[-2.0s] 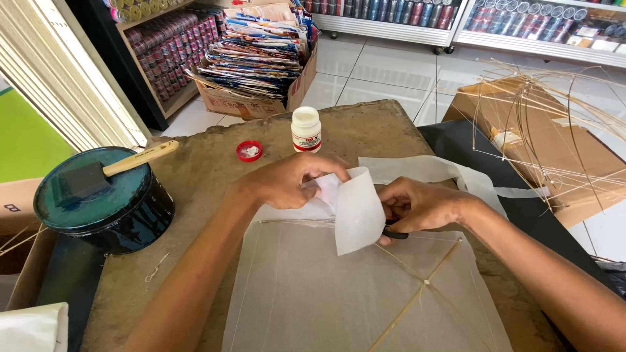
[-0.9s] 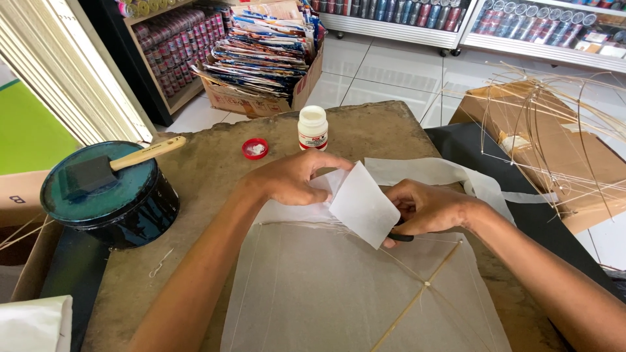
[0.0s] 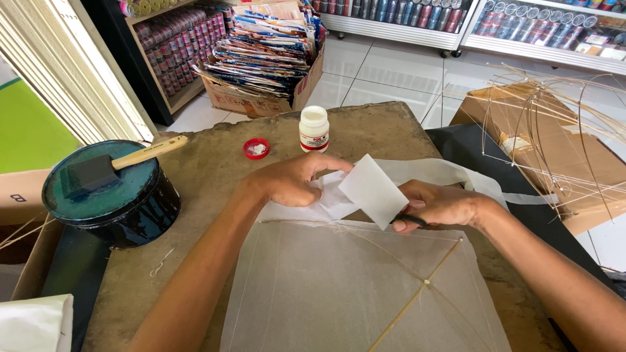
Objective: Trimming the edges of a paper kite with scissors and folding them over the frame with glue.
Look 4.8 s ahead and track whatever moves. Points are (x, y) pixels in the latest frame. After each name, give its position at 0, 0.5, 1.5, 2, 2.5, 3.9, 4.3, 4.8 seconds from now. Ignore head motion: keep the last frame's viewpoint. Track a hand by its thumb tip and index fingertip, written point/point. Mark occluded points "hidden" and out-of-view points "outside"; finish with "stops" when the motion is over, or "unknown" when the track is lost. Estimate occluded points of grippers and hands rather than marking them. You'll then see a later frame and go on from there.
black-handled scissors: (403, 219) (398, 234) (391, 235) (391, 234) (394, 234) (347, 222) stops
left hand: (316, 194)/(363, 177) (316, 188)/(362, 175) (326, 185)/(369, 170) (328, 184)/(369, 172) (332, 185)/(370, 172) (317, 190)/(340, 181) stops
right hand: (391, 231)/(391, 224) (388, 252)/(396, 237) (377, 250)/(375, 238) (378, 247)/(373, 239) (379, 247)/(372, 236) (371, 236)/(369, 229) (370, 236)/(362, 228) (368, 236)/(356, 222)

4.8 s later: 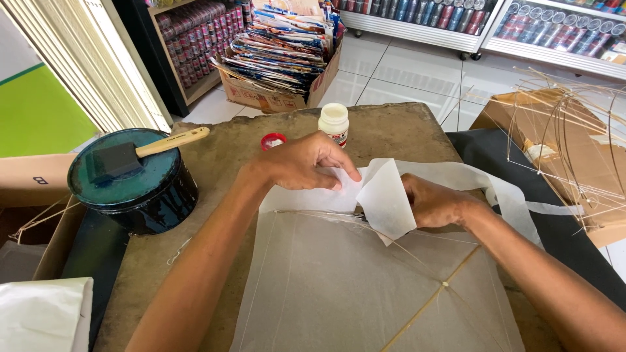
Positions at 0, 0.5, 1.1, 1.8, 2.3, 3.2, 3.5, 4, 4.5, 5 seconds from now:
black-handled scissors: (364, 221) (361, 219) (358, 218) (355, 218) (356, 218) (401, 225) (411, 224) (428, 170) (374, 214) (371, 216)
wide white paper strip: (354, 193) (353, 192) (354, 192) (355, 192) (350, 194) (347, 188) (348, 188) (342, 191) (337, 187) (337, 189)
left hand: (339, 188)/(363, 181) (341, 188)/(364, 180) (342, 187)/(366, 180) (341, 188)/(363, 183) (342, 187)/(364, 180) (335, 183)/(350, 164) (326, 185)/(341, 167) (328, 186)/(341, 170) (330, 183)/(340, 181) (327, 183)/(340, 179)
right hand: (385, 237)/(373, 223) (381, 241)/(372, 221) (376, 242)/(364, 211) (372, 245)/(361, 200) (371, 242)/(363, 225) (382, 235)/(378, 224) (390, 237)/(387, 222) (454, 172)/(396, 166) (380, 239)/(369, 222) (380, 241)/(373, 224)

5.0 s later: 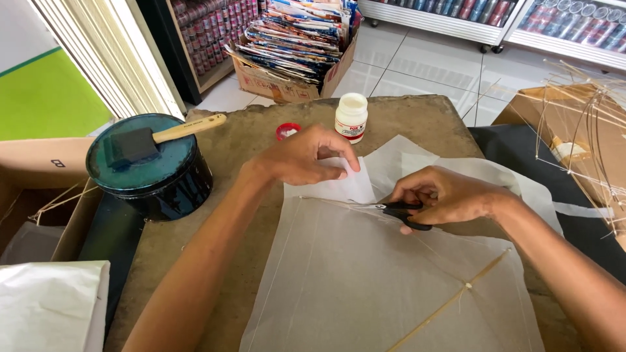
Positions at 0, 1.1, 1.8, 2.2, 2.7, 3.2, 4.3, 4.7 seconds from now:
black-handled scissors: (389, 209) (379, 205) (380, 206) (376, 206) (372, 206) (368, 204) (361, 202) (359, 202)
right hand: (398, 235)/(391, 217) (387, 224)/(376, 210) (387, 223)/(378, 212) (382, 223)/(378, 214) (381, 224)/(376, 212) (379, 223)/(376, 212) (373, 219)/(371, 209) (370, 220)/(374, 211)

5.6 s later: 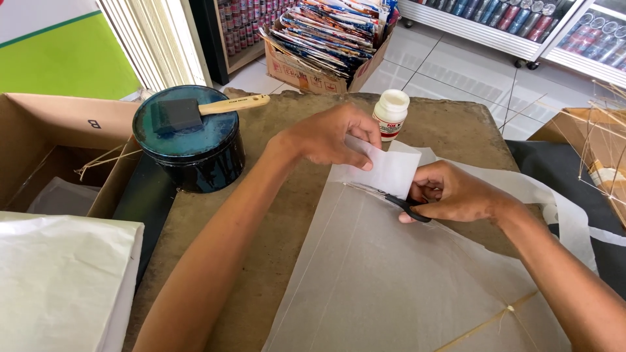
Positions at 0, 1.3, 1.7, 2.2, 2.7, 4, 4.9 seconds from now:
black-handled scissors: (394, 199) (389, 198) (389, 197) (384, 195) (383, 193) (378, 192) (372, 191)
left hand: (373, 169)/(382, 156) (375, 166)/(377, 152) (371, 166)/(375, 153) (372, 165)/(376, 154) (373, 162)/(374, 150) stops
right hand: (403, 221)/(411, 213) (394, 222)/(397, 210) (393, 220)/(401, 210) (388, 217)/(396, 207) (390, 217)/(397, 206) (382, 210)/(382, 198) (377, 210)/(371, 182)

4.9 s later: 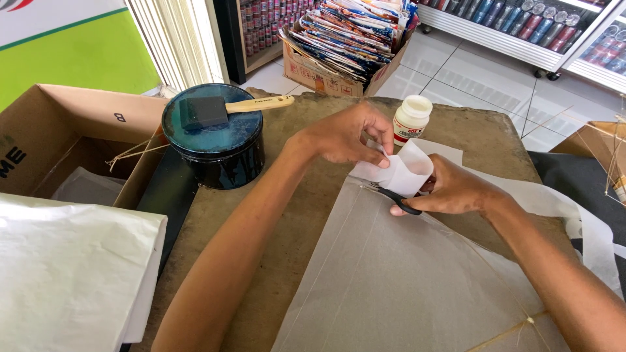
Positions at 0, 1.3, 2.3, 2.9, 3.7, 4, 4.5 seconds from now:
black-handled scissors: (391, 196) (380, 191) (455, 209) (447, 223) (434, 225) (433, 222) (437, 217)
white paper kite with bamboo frame: (426, 286) (426, 286) (426, 286) (439, 313) (430, 310) (433, 313) (431, 317)
wide white paper strip: (403, 171) (397, 171) (383, 166) (405, 169) stops
left hand: (390, 165)/(393, 154) (388, 165)/(391, 152) (307, 146)/(317, 144) (378, 217)/(370, 200) (367, 207)/(366, 202) (364, 208)/(360, 205) (363, 200)/(362, 199)
right hand: (396, 215)/(390, 187) (386, 221)/(385, 183) (461, 233)/(452, 210) (452, 249)/(446, 225) (443, 256)/(435, 224) (444, 252)/(436, 221) (447, 245)/(436, 217)

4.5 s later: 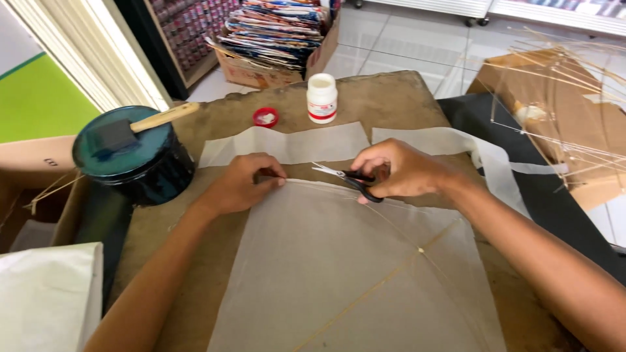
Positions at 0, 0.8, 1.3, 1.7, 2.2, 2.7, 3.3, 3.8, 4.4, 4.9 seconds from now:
black-handled scissors: (351, 178) (359, 171) (360, 167) (356, 167) (360, 163) (358, 162) (358, 159) (367, 158) (395, 140) (360, 125)
white paper kite with bamboo frame: (354, 266) (353, 260) (350, 255) (353, 252) (350, 253) (348, 253) (354, 246) (354, 245) (341, 253) (343, 248)
left hand: (283, 180)/(284, 180) (279, 172)/(283, 170) (278, 166)/(282, 164) (278, 166)/(282, 157) (271, 172)/(276, 155) (271, 172)/(273, 154) (284, 172)/(276, 141) (283, 168)/(274, 133) (330, 160)/(332, 118) (328, 171)/(326, 137)
right hand: (362, 201)/(352, 179) (362, 196)/(352, 171) (364, 192)/(352, 165) (365, 191)/(353, 161) (367, 188)/(355, 158) (365, 189)/(355, 158) (365, 185)/(357, 149) (373, 183)/(365, 148) (391, 163)/(392, 136) (358, 151)/(363, 115)

